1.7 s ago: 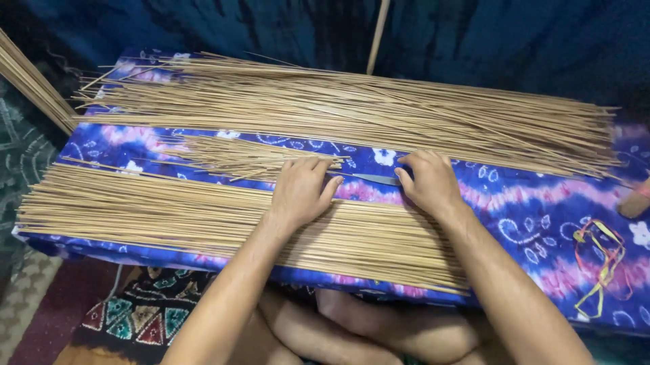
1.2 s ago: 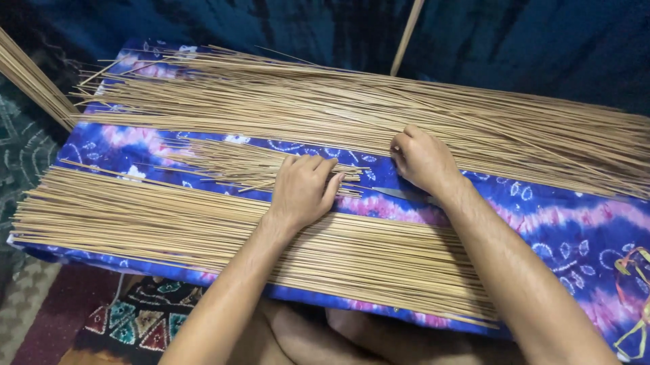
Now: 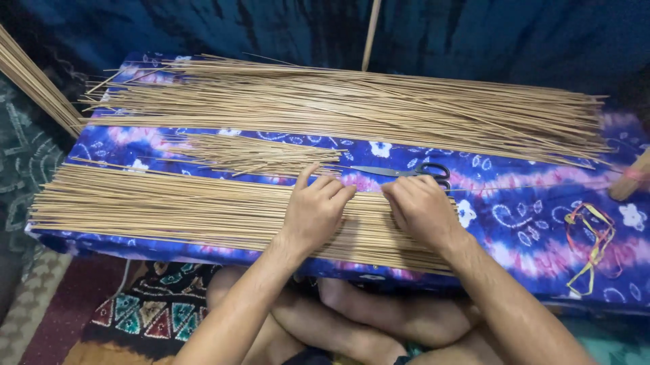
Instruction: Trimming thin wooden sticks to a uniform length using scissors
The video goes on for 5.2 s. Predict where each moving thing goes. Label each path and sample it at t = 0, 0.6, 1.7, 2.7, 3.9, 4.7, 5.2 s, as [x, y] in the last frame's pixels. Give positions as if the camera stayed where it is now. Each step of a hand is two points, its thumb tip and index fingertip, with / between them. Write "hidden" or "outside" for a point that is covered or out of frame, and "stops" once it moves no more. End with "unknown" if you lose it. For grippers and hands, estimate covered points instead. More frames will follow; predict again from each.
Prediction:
pair of thin wooden sticks: [330, 184] [306, 217] [279, 206] [290, 194] [288, 193] [296, 198] [294, 208]
left hand: [344, 198]/[355, 187] [366, 219]/[366, 218] [381, 213]/[373, 216] [374, 209]/[369, 211] [375, 208]/[377, 207] [376, 220]/[379, 220] [372, 221]/[372, 222]
right hand: [389, 193]/[385, 192] [411, 228]/[410, 226] [458, 228]/[453, 223] [460, 222]/[459, 218] [473, 222]/[466, 219] [473, 226]/[489, 208] [476, 229]/[508, 201]

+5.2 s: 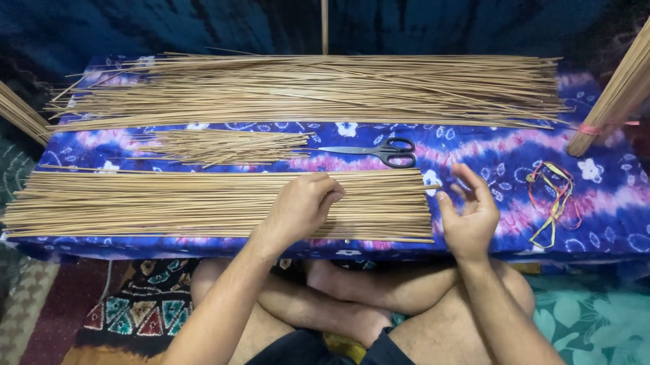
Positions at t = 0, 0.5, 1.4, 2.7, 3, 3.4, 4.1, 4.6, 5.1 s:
pair of thin wooden sticks: [259, 191] [268, 202] [320, 202] [410, 227] [415, 229] [430, 237] [358, 217] [353, 228] [340, 233]
left hand: [337, 196]/[337, 197] [347, 203]/[348, 209] [318, 199]/[316, 203] [335, 212]/[335, 201] [321, 206]/[324, 193] [306, 198]/[312, 187] [299, 175]/[302, 162] [303, 176]/[299, 169] [296, 184]/[293, 178]
right hand: [436, 195]/[462, 164] [377, 209]/[374, 211] [398, 210]/[394, 209] [373, 223]/[363, 217] [373, 222]/[368, 217] [382, 226]/[371, 218] [375, 223]/[360, 222] [363, 232]/[349, 227] [405, 157]/[403, 147]

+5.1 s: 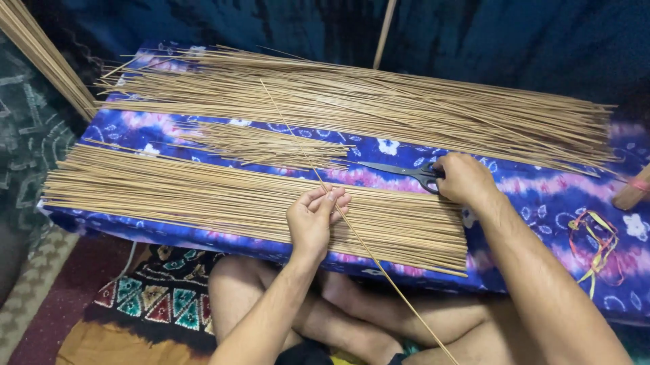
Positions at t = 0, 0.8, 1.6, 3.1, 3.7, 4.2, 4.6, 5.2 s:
black-handled scissors: [414, 173] [418, 177] [373, 190] [404, 168] [416, 171] stops
pair of thin wooden sticks: [368, 250] [368, 249] [374, 255] [395, 295] [394, 284] [415, 269] [462, 245] [479, 247]
left hand: [332, 194]/[328, 187] [335, 195]/[334, 190] [348, 202]/[347, 192] [353, 205]/[350, 198] [341, 198]/[338, 191] [316, 164]/[311, 159] [273, 163]/[245, 156] [373, 221]/[371, 220]
right hand: [440, 183]/[438, 172] [433, 200]/[448, 187] [380, 209]/[407, 199] [404, 189]/[432, 180] [442, 188]/[440, 176] [380, 227]/[369, 239] [404, 221]/[400, 232] [397, 228]/[390, 232]

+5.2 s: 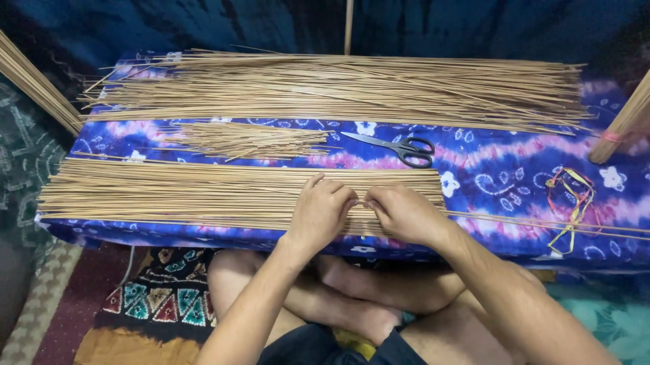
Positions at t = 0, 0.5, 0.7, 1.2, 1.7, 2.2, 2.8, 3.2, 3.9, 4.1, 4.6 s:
pair of thin wooden sticks: [457, 214] [408, 201] [391, 206] [327, 195] [268, 184] [273, 186] [269, 189] [269, 189] [270, 189] [270, 189] hidden
left hand: [355, 201]/[352, 201] [336, 198]/[335, 193] [364, 203]/[362, 201] [359, 207]/[359, 198] [318, 188]/[319, 189] [308, 189]/[311, 189] [304, 189]/[305, 191] [303, 191]/[304, 192] [303, 193]/[303, 194] [302, 194]/[304, 193] [318, 203]/[312, 179]
right hand: [376, 205]/[371, 209] [399, 200]/[393, 199] [387, 206]/[382, 205] [400, 207]/[397, 206] [459, 195]/[455, 193] [453, 197]/[449, 191] [451, 197]/[453, 188] [448, 198]/[450, 191] [448, 200]/[449, 193] [448, 200]/[449, 194] [452, 207]/[460, 186]

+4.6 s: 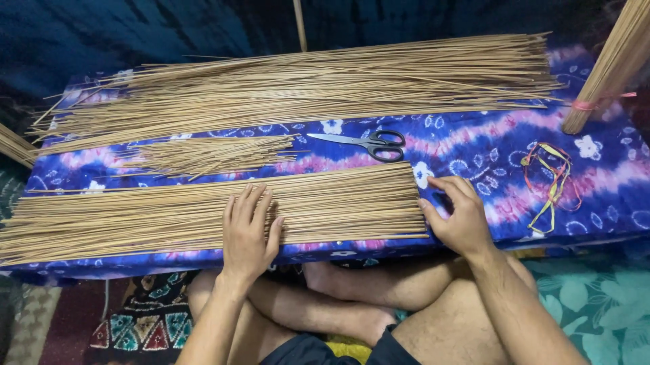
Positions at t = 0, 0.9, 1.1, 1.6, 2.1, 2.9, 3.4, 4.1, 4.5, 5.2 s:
right hand: [421, 201]/[426, 179] [394, 226]/[425, 176] [392, 232]/[419, 178] [393, 233]/[419, 178] [392, 231]/[421, 178] [398, 225]/[422, 179] [394, 236]/[419, 187] [394, 234]/[419, 187] [398, 231]/[425, 185] [401, 233]/[428, 188]

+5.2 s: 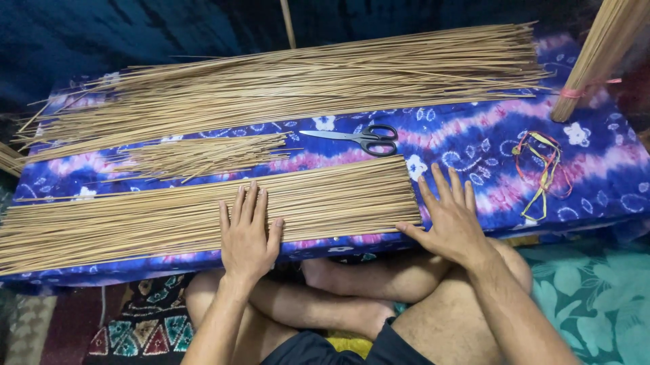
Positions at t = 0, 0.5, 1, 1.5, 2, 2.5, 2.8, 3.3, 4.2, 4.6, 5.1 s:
left hand: [282, 218]/[265, 191] [281, 218]/[265, 190] [281, 217]/[265, 190] [281, 217]/[264, 189] [281, 217]/[264, 189] [280, 217]/[263, 189] [281, 217]/[264, 190] [281, 218]/[264, 190] [276, 191]/[259, 165] [266, 111]/[271, 100] [267, 89]/[267, 91]
right hand: [398, 227]/[423, 182] [397, 236]/[418, 187] [396, 242]/[416, 194] [398, 244]/[422, 195] [397, 246]/[427, 198] [396, 249]/[427, 201] [390, 253]/[424, 201] [391, 249]/[426, 196] [386, 178]/[400, 139] [343, 131]/[339, 112] [341, 136]/[339, 117]

